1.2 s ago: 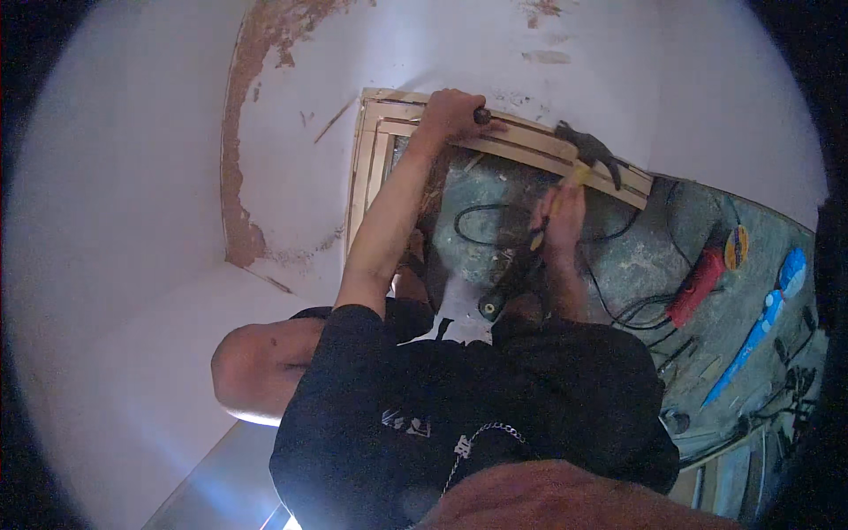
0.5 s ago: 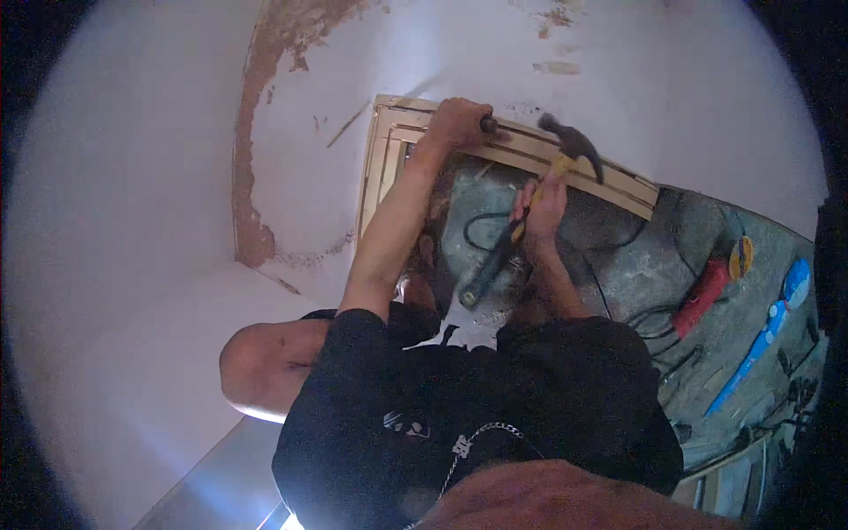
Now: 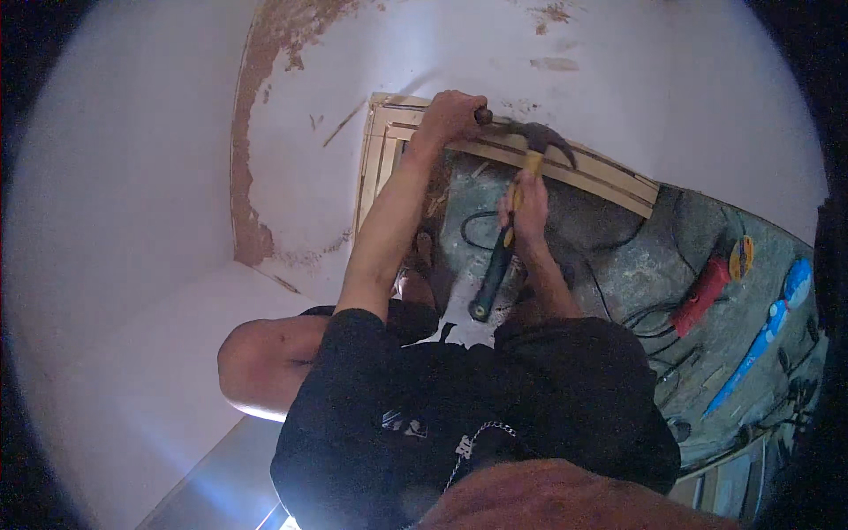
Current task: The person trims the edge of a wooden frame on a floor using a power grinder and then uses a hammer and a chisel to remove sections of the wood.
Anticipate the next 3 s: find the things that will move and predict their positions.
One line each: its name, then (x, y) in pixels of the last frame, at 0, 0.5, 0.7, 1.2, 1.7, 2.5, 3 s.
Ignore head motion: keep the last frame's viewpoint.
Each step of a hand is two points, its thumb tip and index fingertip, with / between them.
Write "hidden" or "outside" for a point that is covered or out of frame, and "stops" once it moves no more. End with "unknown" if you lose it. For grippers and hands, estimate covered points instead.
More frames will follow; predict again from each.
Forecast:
claw hammer with yellow and black handle: (517, 205) (534, 206) (513, 206) (527, 205) (555, 219) (570, 232) (554, 159)
chisel with dark handle: (481, 117) (488, 120) (478, 120) (480, 120) (347, 72) (294, 129) (292, 216)
left hand: (489, 122)/(478, 111) (502, 138)/(480, 117) (496, 141)/(471, 117) (496, 141)/(473, 115) (384, 72)/(368, 77) (306, 118)/(292, 124) (246, 244)/(264, 231)
right hand: (534, 172)/(519, 184) (544, 175)/(528, 183) (527, 170)/(515, 181) (537, 172)/(523, 182) (567, 187)/(553, 194) (587, 202)/(575, 208) (559, 98)/(549, 118)

